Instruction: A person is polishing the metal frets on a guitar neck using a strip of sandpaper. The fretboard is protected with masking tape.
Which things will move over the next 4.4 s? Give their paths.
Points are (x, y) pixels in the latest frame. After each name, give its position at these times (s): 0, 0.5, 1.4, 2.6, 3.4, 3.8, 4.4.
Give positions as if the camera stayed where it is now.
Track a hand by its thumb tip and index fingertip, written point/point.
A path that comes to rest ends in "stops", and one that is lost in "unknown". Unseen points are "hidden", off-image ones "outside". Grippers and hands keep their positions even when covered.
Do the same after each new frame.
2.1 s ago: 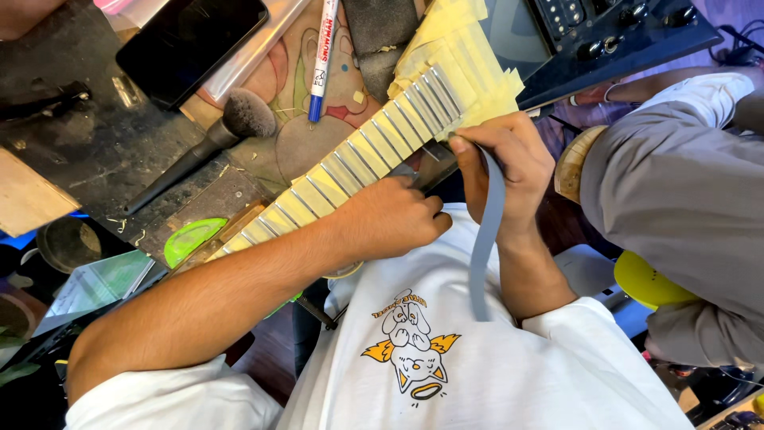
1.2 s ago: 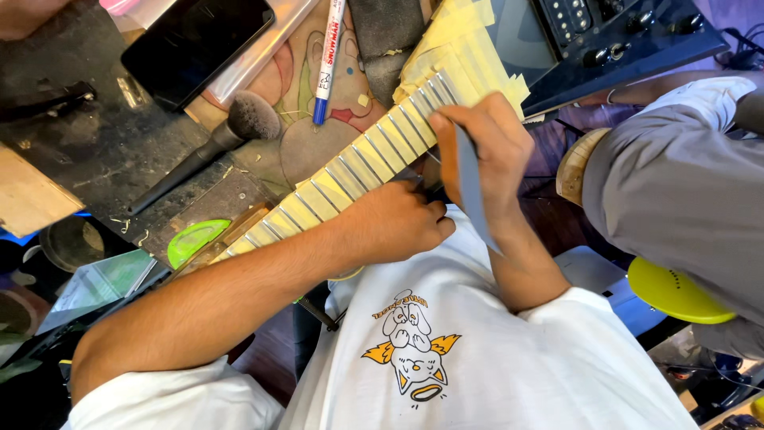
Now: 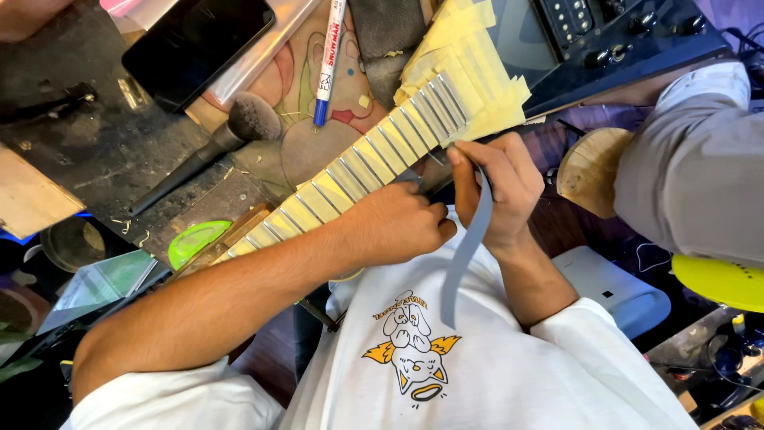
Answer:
grey sandpaper strip: (473, 236) (474, 229) (396, 163) (394, 169) (441, 213) (438, 218) (483, 239)
left hand: (427, 230)/(428, 233) (425, 225)/(428, 230) (412, 214)/(419, 226) (434, 225)/(425, 230) (445, 225)/(422, 226) (436, 228)/(423, 233) (422, 227)/(427, 232)
right hand: (454, 149)/(457, 148) (450, 133)/(452, 132) (427, 88)/(420, 93) (414, 84)/(421, 94) (440, 122)/(440, 122) (440, 128)/(445, 132) (461, 142)/(464, 141)

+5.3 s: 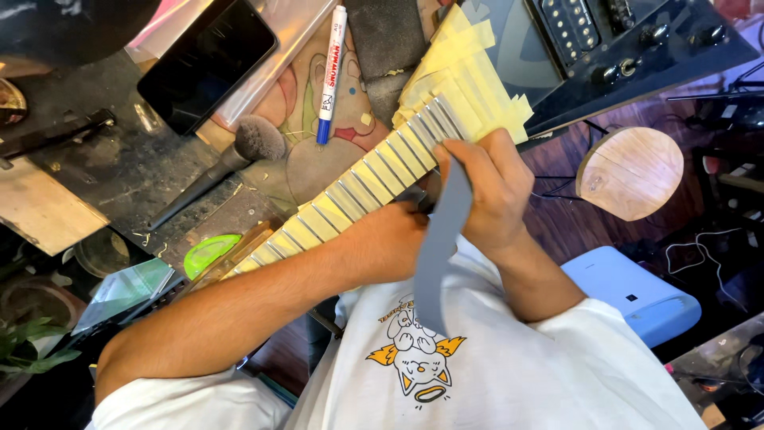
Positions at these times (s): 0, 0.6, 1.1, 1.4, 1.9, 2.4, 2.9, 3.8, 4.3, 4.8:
grey sandpaper strip: (439, 233) (360, 177) (383, 192) (385, 188) (358, 168) (379, 188) (425, 233) (437, 244) (430, 233) (391, 198)
right hand: (435, 140)/(440, 141) (414, 107)/(414, 115) (429, 119)/(427, 122) (412, 106)/(421, 111) (410, 104)/(417, 107) (429, 121)/(427, 124) (436, 142)/(442, 143) (442, 152)/(447, 150) (436, 140)/(439, 140) (421, 119)/(423, 119)

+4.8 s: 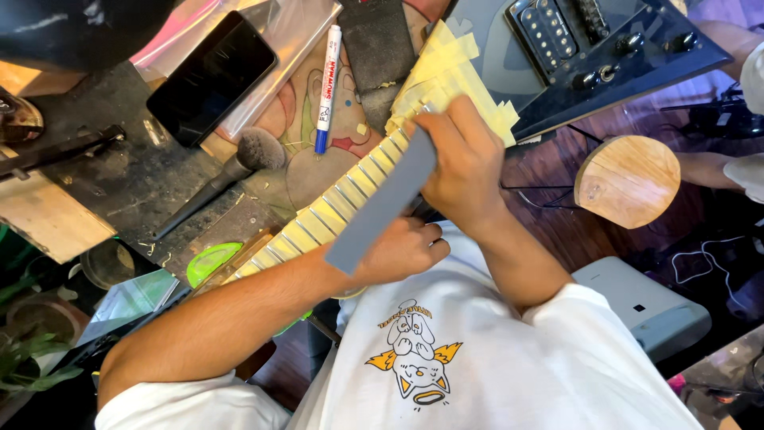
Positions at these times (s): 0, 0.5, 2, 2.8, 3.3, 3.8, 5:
grey sandpaper strip: (386, 198) (492, 245) (571, 298) (560, 262) (546, 250) (531, 192) (533, 195)
left hand: (425, 238)/(420, 249) (427, 240)/(426, 248) (471, 276)/(485, 263) (477, 246)/(477, 233) (467, 221)/(473, 214) (470, 251)/(478, 243) (482, 277)/(477, 262)
right hand: (412, 121)/(414, 122) (455, 159)/(457, 158) (479, 258)/(488, 238) (461, 235)/(477, 220) (483, 298)/(479, 285) (498, 242)/(483, 233) (469, 256)/(481, 249)

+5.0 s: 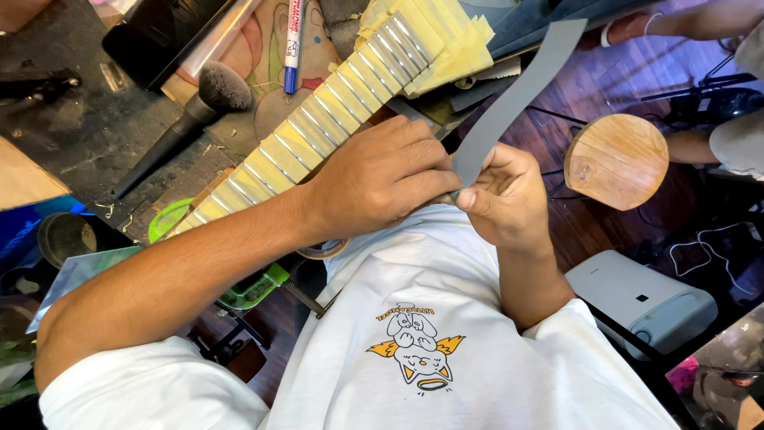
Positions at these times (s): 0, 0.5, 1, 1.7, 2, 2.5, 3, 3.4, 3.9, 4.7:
grey sandpaper strip: (511, 103) (485, 205) (487, 176) (501, 94) (510, 132) (501, 123) (527, 142) (546, 178) (525, 215) (493, 133)
left hand: (461, 190)/(456, 183) (439, 172)/(437, 170) (447, 168)/(442, 160) (443, 152)/(445, 145) (447, 160)/(450, 149) (448, 175)/(451, 164) (455, 162)/(454, 156) (457, 156)/(460, 147) (453, 162)/(457, 159) (455, 205)/(433, 207)

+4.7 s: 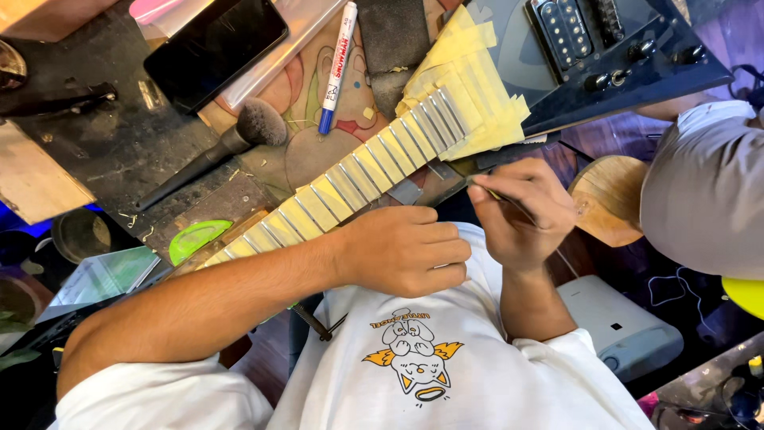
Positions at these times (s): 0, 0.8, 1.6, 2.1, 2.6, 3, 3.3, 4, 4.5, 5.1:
grey sandpaper strip: (516, 203) (429, 233) (374, 173) (381, 180) (408, 200) (463, 239) (494, 218) (438, 235) (423, 226) (364, 158)
left hand: (474, 272)/(451, 266) (449, 252)/(431, 265) (423, 259)/(418, 267) (403, 235)/(404, 247) (403, 240)/(404, 241) (401, 239)/(411, 241) (401, 238)/(414, 239) (406, 236)/(414, 235) (405, 238)/(412, 240) (399, 237)/(404, 241)
right hand: (470, 180)/(475, 180) (433, 143)/(434, 143) (399, 100)/(407, 108) (405, 100)/(411, 111) (418, 114)/(417, 116) (439, 144)/(443, 142) (446, 152)/(450, 151) (436, 144)/(439, 149) (428, 134)/(433, 140) (405, 99)/(411, 100)

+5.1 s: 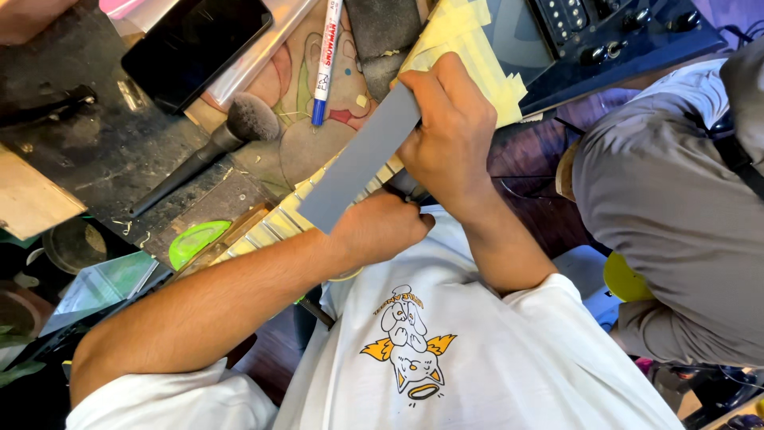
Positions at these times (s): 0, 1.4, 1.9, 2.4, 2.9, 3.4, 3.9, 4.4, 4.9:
grey sandpaper strip: (362, 156) (492, 239) (402, 192) (398, 177) (373, 161) (368, 168) (357, 153) (377, 177) (398, 192)
left hand: (399, 230)/(404, 233) (399, 230)/(414, 228) (397, 229)/(411, 228) (402, 225)/(409, 231) (404, 230)/(416, 224) (415, 231)/(409, 224) (401, 220)/(403, 229) (425, 228)/(425, 209) (409, 233)/(403, 231)
right hand: (400, 94)/(405, 95) (442, 152)/(443, 152) (412, 101)/(408, 105) (400, 96)/(406, 104) (394, 85)/(401, 96) (398, 93)/(401, 98) (392, 85)/(398, 91) (399, 97)/(405, 103) (413, 112)/(413, 110)

